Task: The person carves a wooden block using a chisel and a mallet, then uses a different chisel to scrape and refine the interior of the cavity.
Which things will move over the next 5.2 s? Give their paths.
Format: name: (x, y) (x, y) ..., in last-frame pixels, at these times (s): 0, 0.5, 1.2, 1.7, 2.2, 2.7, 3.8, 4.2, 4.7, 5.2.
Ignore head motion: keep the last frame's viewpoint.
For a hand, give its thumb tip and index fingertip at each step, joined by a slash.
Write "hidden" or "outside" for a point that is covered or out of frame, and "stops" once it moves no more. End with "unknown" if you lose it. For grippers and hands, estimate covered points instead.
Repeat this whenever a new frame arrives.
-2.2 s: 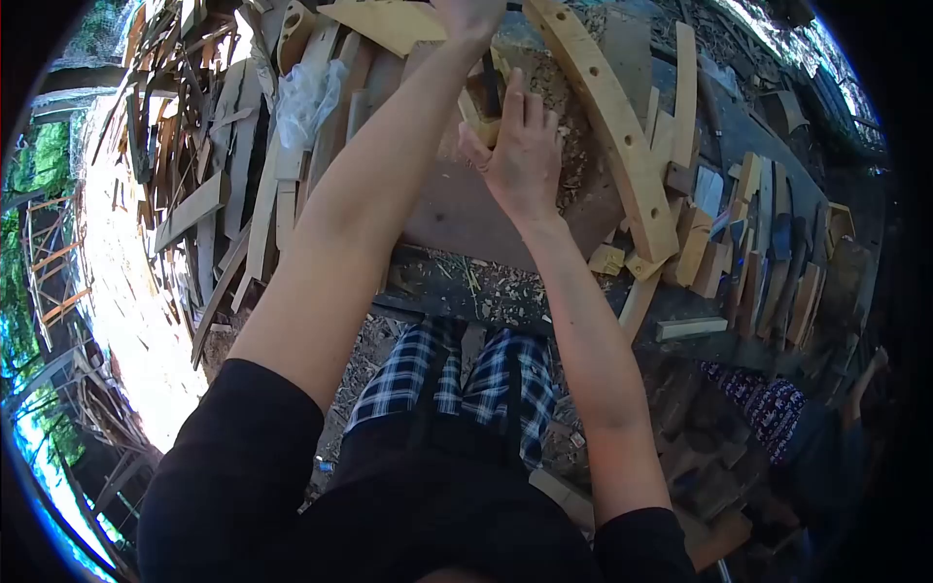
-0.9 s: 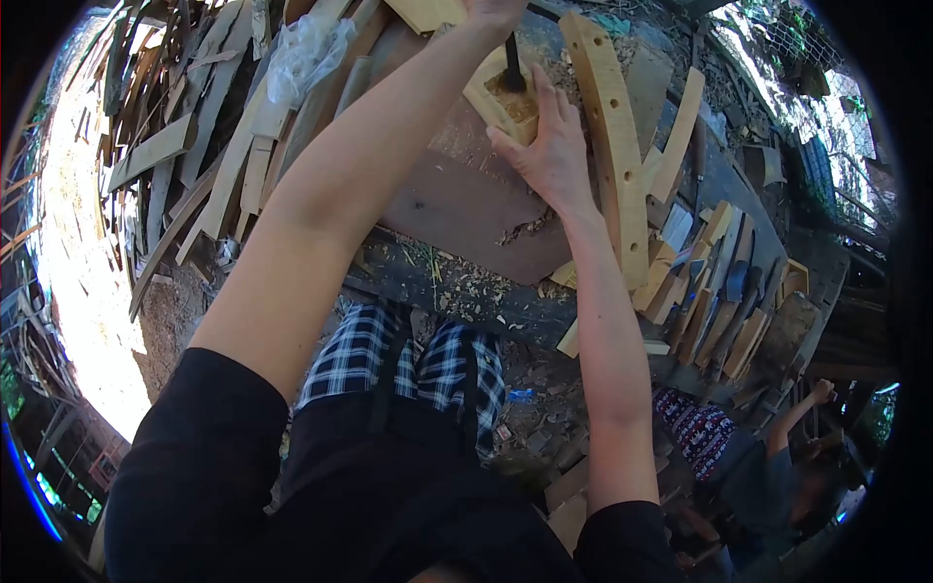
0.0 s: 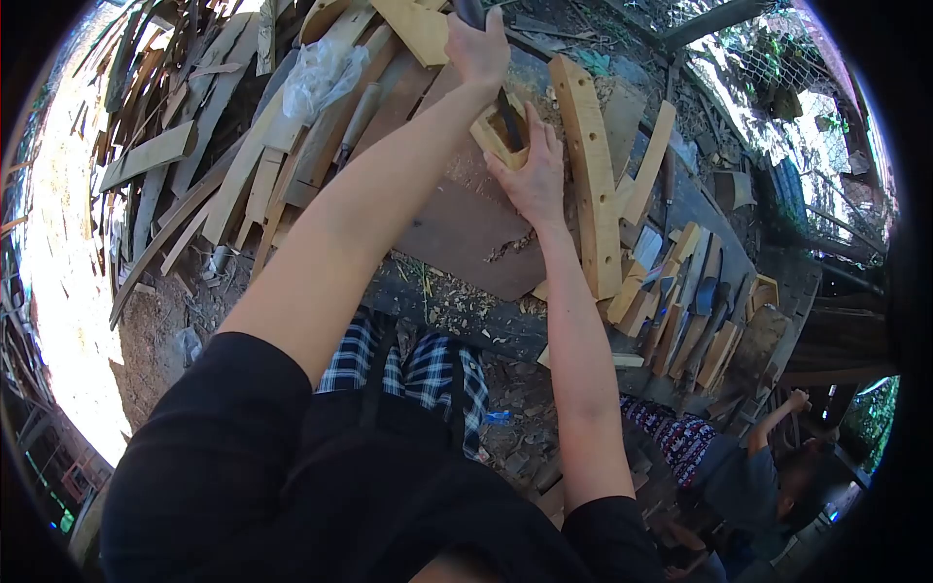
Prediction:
dark-handled chisel: (503, 108) (502, 102) (502, 108) (501, 110) (515, 142) (513, 129) (519, 115) (503, 136) (571, 162) (571, 151)
wooden block with carved cavity: (503, 134) (509, 135) (518, 149) (518, 149) (518, 149) (518, 149) (527, 164) (529, 164) (573, 184) (577, 182)
curved wooden bar with holes: (590, 172) (590, 172) (590, 172) (709, 10) (775, 56) (619, 141) (640, 198) stops
left hand: (486, 3)/outside outside outside outside (538, 24)/(503, 11) (537, 15)/(506, 11) outside (512, 32)/(495, 38) (608, 38)/(586, 53) (614, 36)/(588, 40)
right hand: (485, 159)/(527, 101) (484, 158)/(527, 107) (572, 215)/(628, 187) unknown

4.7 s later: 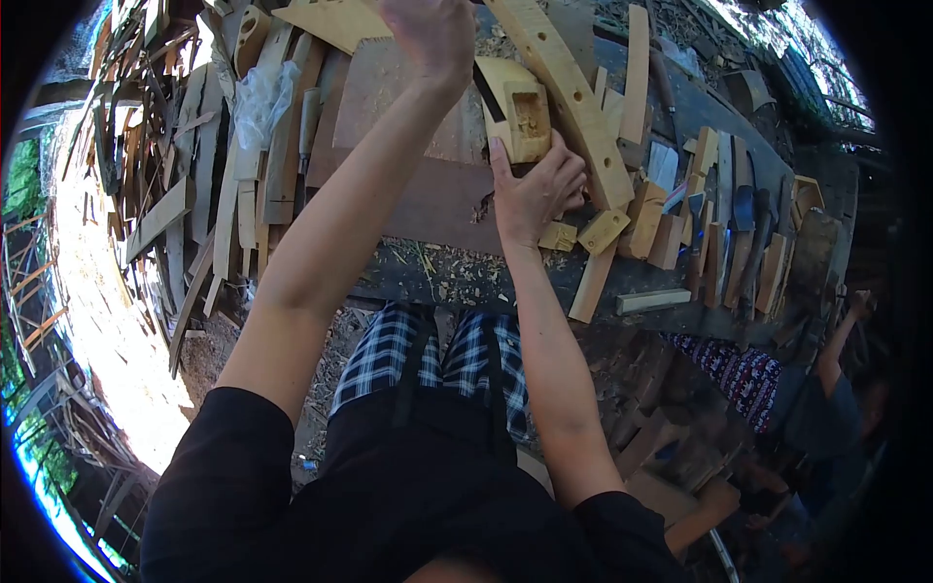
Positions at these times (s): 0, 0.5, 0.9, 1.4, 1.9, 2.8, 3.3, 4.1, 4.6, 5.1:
dark-handled chisel: (484, 87) (477, 75) (527, 95) (529, 109) outside outside (520, 91) (508, 98) (510, 89) (525, 91)
curved wooden bar with holes: (569, 90) (569, 90) (569, 90) (569, 90) (626, 94) (694, 26) (618, 151) (607, 169) stops
left hand: outside outside outside outside outside outside outside/(510, 8) outside/(476, 17) outside/(448, 3) outside/(553, 1)
right hand: (495, 146)/(558, 137) (483, 141)/(557, 135) (504, 204)/(557, 172) (577, 126)/(613, 90) (611, 109)/(620, 89) outside (605, 197)/(636, 162) (484, 156)/(552, 115) stops

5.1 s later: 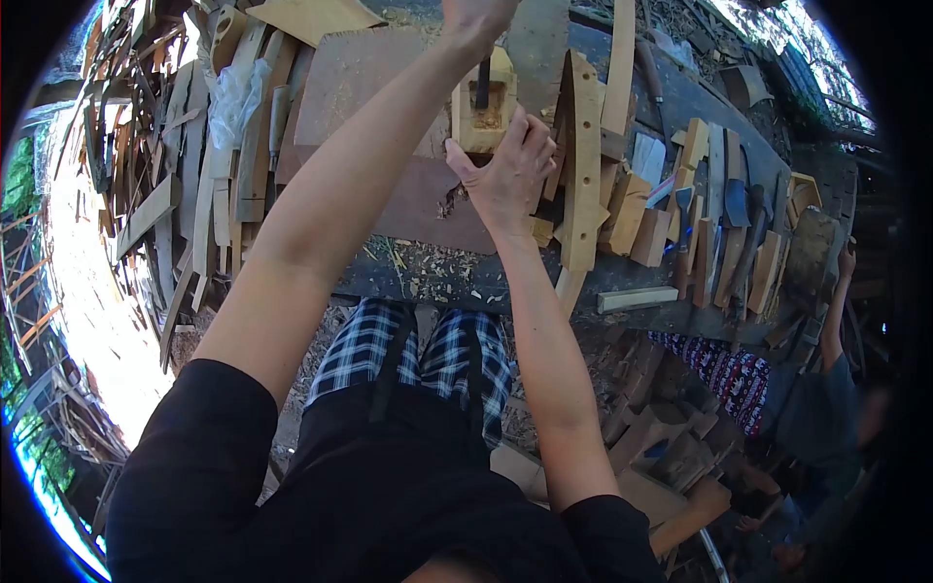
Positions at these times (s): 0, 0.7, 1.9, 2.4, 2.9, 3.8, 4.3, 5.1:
dark-handled chisel: (484, 79) (499, 88) outside outside outside (455, 81) (484, 87) (504, 82)
curved wooden bar with holes: (585, 160) (585, 160) (583, 131) outside (589, 136) (580, 163) stops
left hand: outside outside (581, 8)/(556, 13) outside/(549, 4) outside/(529, 3) outside/(410, 12) outside outside
right hand: (450, 149)/(517, 109) (446, 154)/(515, 110) (570, 190)/(604, 179) outside (580, 162)/(614, 132) unknown

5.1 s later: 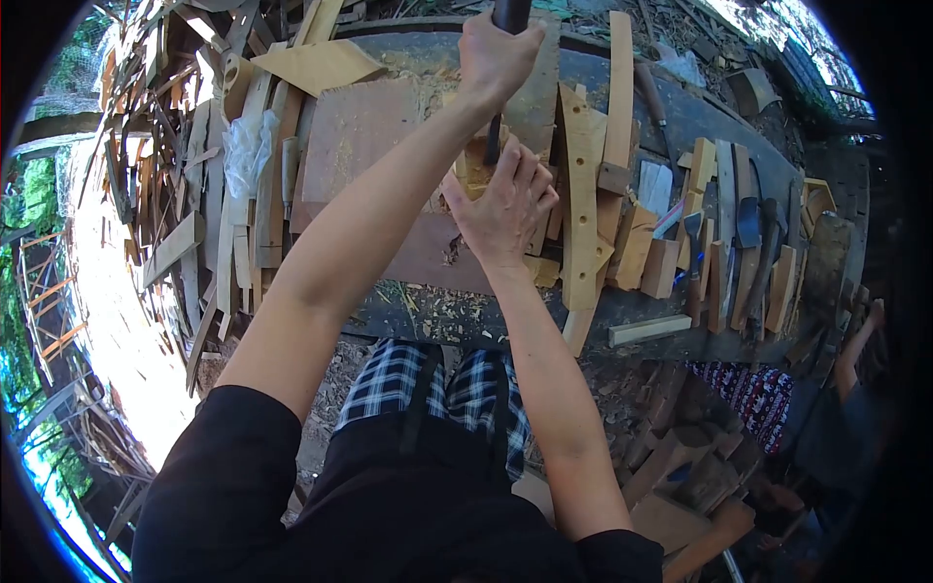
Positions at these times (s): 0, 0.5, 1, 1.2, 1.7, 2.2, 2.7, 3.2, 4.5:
dark-handled chisel: (494, 131) (496, 126) (496, 133) (499, 140) (391, 132) (244, 128) (272, 124) (525, 170) (451, 176)
wooden block with carved cavity: (475, 157) (476, 162) (475, 166) (477, 172) (468, 143) (412, 178) (347, 165) (352, 163) (312, 174)
left hand: (538, 26)/(524, 40) (557, 26)/(534, 33) (567, 36)/(541, 41) (581, 49)/(554, 54) (385, 2)/(374, 27) (272, 105)/(272, 129) (300, 125)/(294, 125) (356, 177)/(354, 84) (426, 188)/(404, 118)
right hand: (449, 176)/(511, 137) (448, 182)/(509, 142) (448, 176)/(511, 138) (449, 179)/(509, 138) (456, 169)/(513, 141) (449, 181)/(428, 195) (367, 193)/(438, 124) (744, 199)/(640, 142) (521, 193)/(449, 145)

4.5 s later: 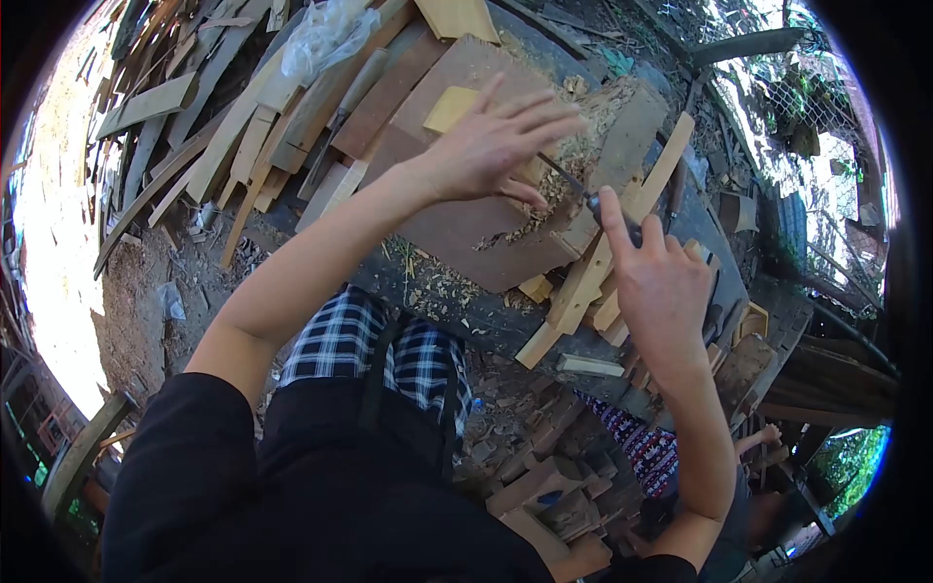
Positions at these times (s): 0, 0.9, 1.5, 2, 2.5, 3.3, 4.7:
dark-handled chisel: (595, 204) (595, 192) (600, 174) (602, 169) (603, 165) (565, 186) (536, 209)
wooden block with carved cavity: (456, 112) (519, 145) (515, 146) (515, 145) (518, 146) (518, 144) (524, 129)
left hand: (543, 190)/(574, 130) (501, 172)/(518, 106) (501, 170)/(519, 104) (500, 175)/(519, 110) (497, 173)/(522, 111) (495, 172)/(523, 113) (504, 156)/(511, 89)
right hand: (637, 248)/(616, 186) (613, 216)/(614, 195) (627, 197)/(622, 170) (628, 194)/(627, 170) (634, 193)/(636, 162) (588, 207)/(591, 190) (549, 204)/(528, 225)

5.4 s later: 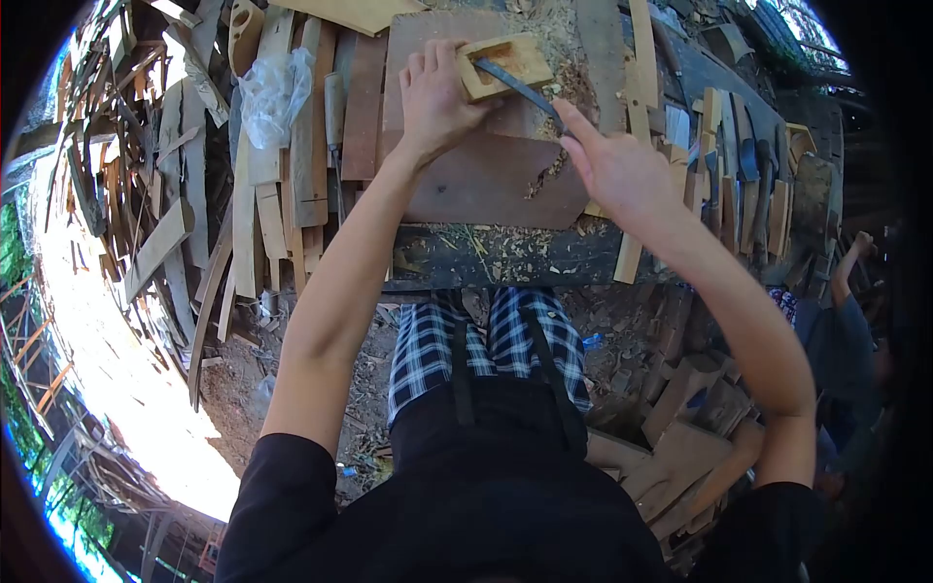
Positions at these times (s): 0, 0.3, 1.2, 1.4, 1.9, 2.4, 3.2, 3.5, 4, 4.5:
dark-handled chisel: (542, 105) (575, 112) (577, 94) (585, 88) (596, 88) (596, 58) (600, 70) (600, 57) (585, 88) (594, 108)
left hand: (500, 100)/(465, 43) (518, 111)/(467, 60) (520, 99)/(488, 52) stops
right hand: (568, 146)/(565, 108) (604, 130)/(592, 102) (605, 133)/(594, 94) (608, 116)/(595, 75) (623, 107)/(614, 76) (606, 67)/(583, 36) (616, 82)/(603, 50) (609, 63)/(591, 30) (600, 107)/(603, 81) (631, 165)/(615, 118)

